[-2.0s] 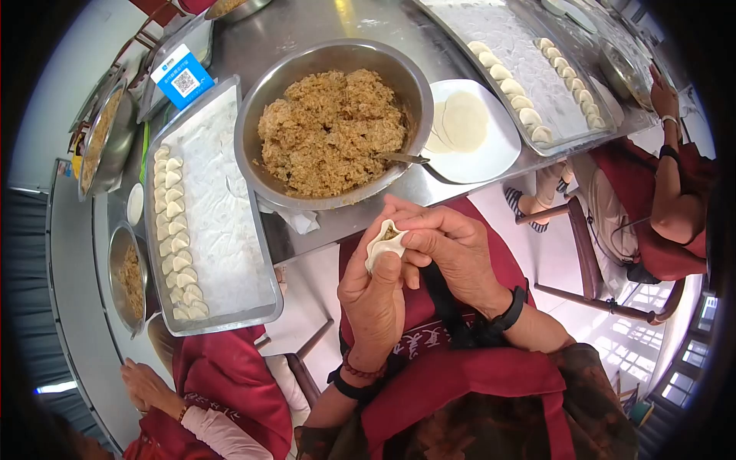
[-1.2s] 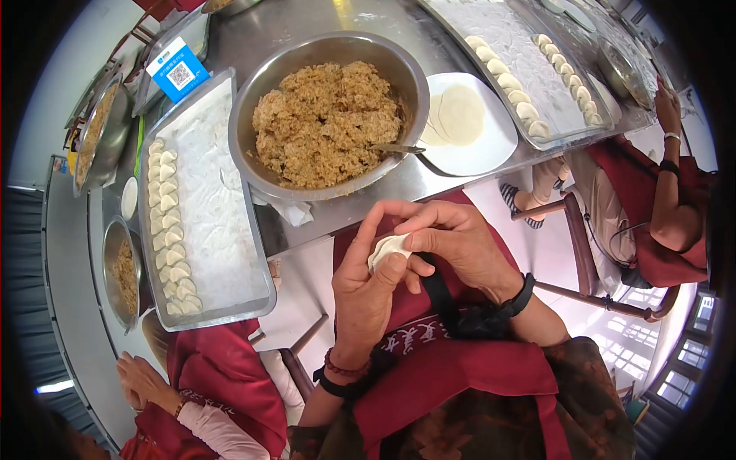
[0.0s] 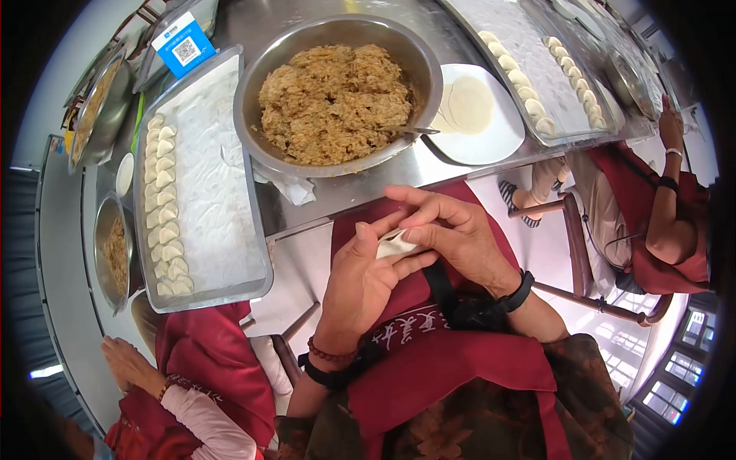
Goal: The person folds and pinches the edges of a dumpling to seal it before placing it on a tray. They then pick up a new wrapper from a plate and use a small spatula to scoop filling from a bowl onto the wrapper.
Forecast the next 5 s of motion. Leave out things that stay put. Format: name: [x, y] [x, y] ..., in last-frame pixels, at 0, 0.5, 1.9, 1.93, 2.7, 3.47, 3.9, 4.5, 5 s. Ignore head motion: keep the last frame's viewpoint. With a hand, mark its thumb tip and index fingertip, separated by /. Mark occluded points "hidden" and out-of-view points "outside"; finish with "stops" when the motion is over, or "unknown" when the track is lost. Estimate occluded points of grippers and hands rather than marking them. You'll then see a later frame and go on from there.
white crescent dumpling: [396, 244] [393, 251] [405, 226] [405, 226] [386, 244] [387, 249] [392, 242] [397, 248] [399, 246]
left hand: [354, 221]/[404, 213] [355, 219]/[407, 224] [388, 244]/[385, 233] [388, 244]/[384, 231] [355, 222]/[393, 212] [364, 224]/[403, 216] [357, 224]/[398, 219] [376, 234]/[402, 224] [357, 223]/[399, 217]
right hand: [412, 240]/[407, 232] [406, 252]/[395, 240] [414, 215]/[409, 211] [414, 215]/[410, 211] [391, 247]/[387, 231] [393, 253]/[385, 234] [395, 244]/[388, 228] [393, 248]/[390, 229] [397, 239]/[388, 233]

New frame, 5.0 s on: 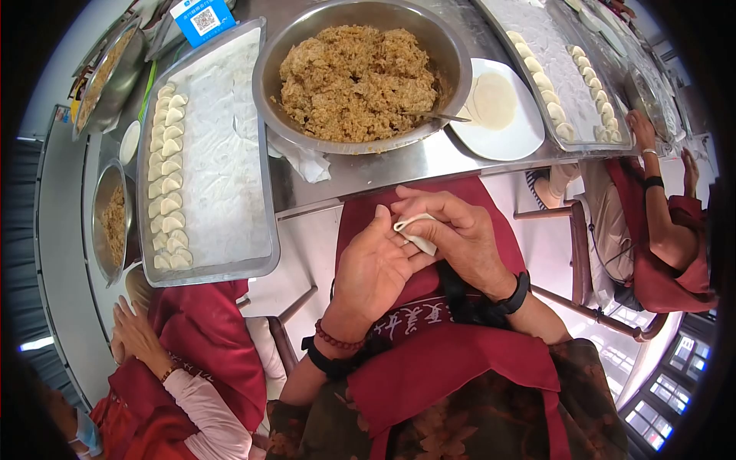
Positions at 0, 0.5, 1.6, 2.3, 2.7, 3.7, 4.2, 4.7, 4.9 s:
white crescent dumpling: [416, 232] [418, 235] [416, 241] [409, 234] [404, 230] [414, 233] [410, 223] [407, 215] [424, 200]
left hand: [375, 206]/[418, 203] [385, 210]/[424, 207] [363, 205]/[423, 202] [359, 204]/[419, 199] [344, 206]/[407, 201] [368, 212]/[411, 208] [378, 216]/[404, 204] [370, 202]/[405, 183] [371, 190]/[418, 161]
right hand: [415, 225]/[407, 218] [411, 230]/[407, 224] [407, 242]/[400, 230] [404, 247]/[395, 221] [404, 259]/[397, 203] [408, 251]/[399, 214] [411, 236]/[403, 206] [414, 227]/[402, 200] [431, 216]/[425, 166]

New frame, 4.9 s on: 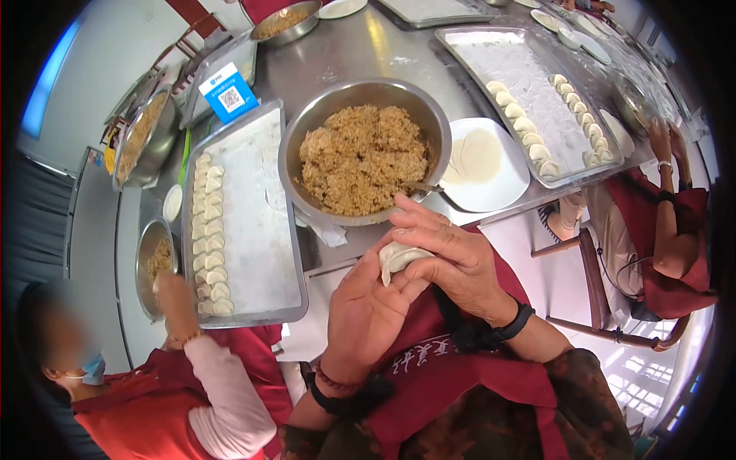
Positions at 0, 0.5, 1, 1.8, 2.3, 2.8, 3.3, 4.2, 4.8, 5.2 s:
white crescent dumpling: [400, 259] [421, 252] [409, 263] [400, 277] [398, 276] [396, 275] [394, 274] [392, 270] [402, 283] [415, 295]
left hand: [363, 254]/[398, 230] [383, 249]/[417, 221] [369, 263]/[398, 229] [359, 260]/[409, 242] [361, 256]/[410, 244] [352, 258]/[405, 247] [352, 256]/[406, 247] [351, 264]/[387, 244] [360, 265]/[400, 253] [375, 264]/[418, 256]
right hand: [405, 269]/[396, 236] [424, 259]/[423, 230] [426, 268]/[426, 243] [410, 279]/[400, 277] [410, 299]/[404, 294] [401, 298]/[392, 292] [403, 284]/[394, 273] [394, 285]/[386, 251] [405, 301]/[385, 272] [416, 308]/[402, 290]

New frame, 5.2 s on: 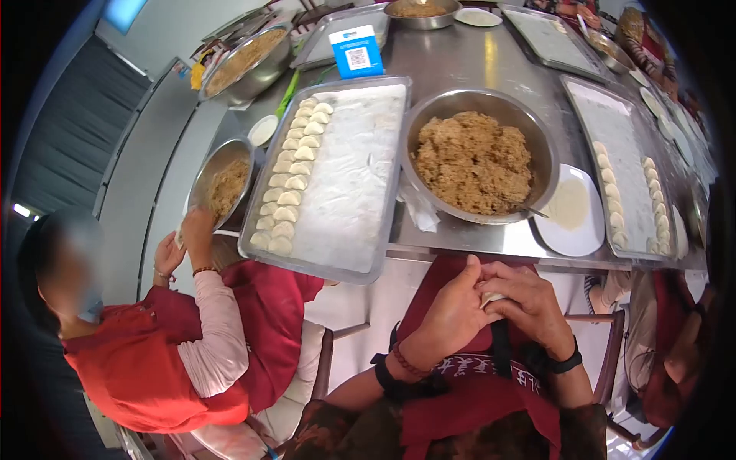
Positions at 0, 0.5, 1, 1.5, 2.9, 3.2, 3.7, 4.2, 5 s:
white crescent dumpling: [493, 300] [498, 293] [502, 286] [506, 280] [515, 263] [517, 263] [515, 269] [521, 298] [639, 161]
left hand: [470, 259]/[507, 266] [490, 261]/[523, 277] [486, 259]/[518, 277] [484, 250]/[519, 264] [484, 244]/[520, 239] [482, 246]/[516, 242] [483, 244]/[518, 249] [501, 251]/[534, 271] [480, 267]/[501, 283]
right hand: [490, 312]/[485, 291] [508, 316]/[509, 307] [502, 318]/[505, 311] [511, 286]/[509, 277] [522, 272]/[530, 252] [519, 271]/[527, 248] [519, 282]/[524, 251] [534, 292]/[526, 291] [636, 149]/[631, 147]

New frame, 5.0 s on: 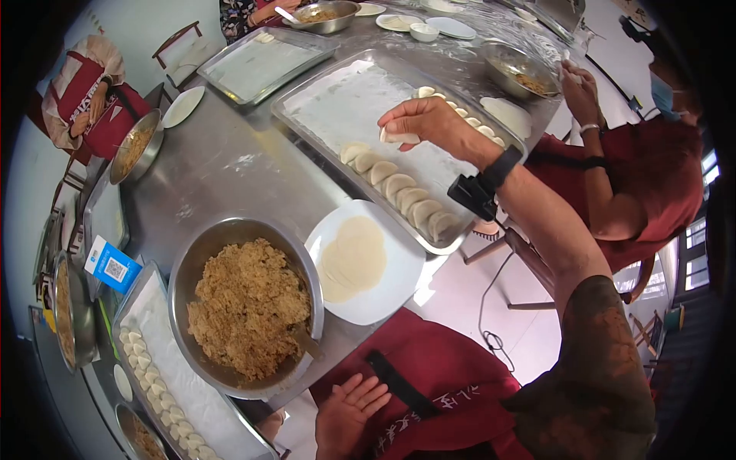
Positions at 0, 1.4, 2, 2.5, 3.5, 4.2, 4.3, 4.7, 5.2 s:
white crescent dumpling: [399, 137] [337, 139] stops
round dumpling wrapper: [359, 252] [359, 252] [359, 252] [359, 252] [359, 252] [355, 259] [356, 260] [355, 264] [362, 366]
right hand: [386, 124]/[381, 125] [341, 138]/[333, 134] [352, 281]/[350, 262] [351, 278]/[352, 270] [361, 241]/[360, 233] [357, 251]/[355, 241] [357, 252]/[356, 243] [365, 291]/[361, 285] [381, 390]/[371, 392]

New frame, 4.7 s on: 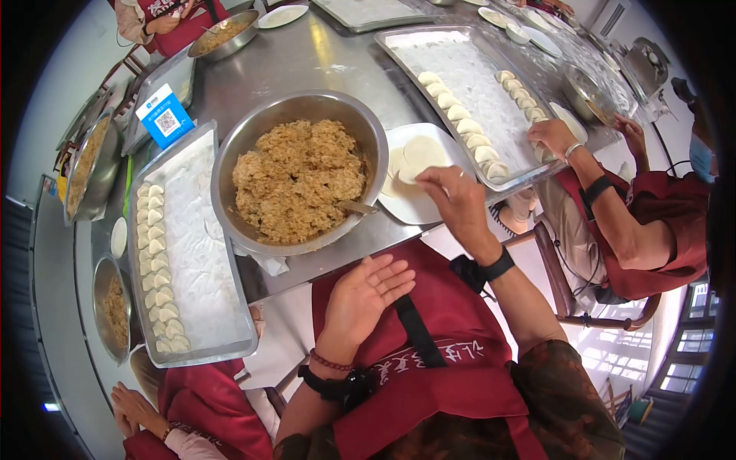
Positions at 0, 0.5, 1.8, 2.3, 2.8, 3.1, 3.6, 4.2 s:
round dumpling wrapper: [423, 160] [393, 261] [337, 293] [332, 300] [336, 306] [349, 308] [358, 310] [360, 312]
left hand: [365, 257]/[392, 259] [370, 244]/[394, 235] [302, 289]/[330, 270] [300, 296]/[321, 275] [310, 299]/[330, 284] [325, 301]/[345, 286] [337, 302]/[358, 287] [341, 302]/[363, 291]
right hand: [424, 185]/[423, 178] [407, 286]/[400, 280] [354, 310]/[360, 321] [356, 300]/[362, 311] [386, 275]/[384, 288] [497, 446]/[453, 389] unknown

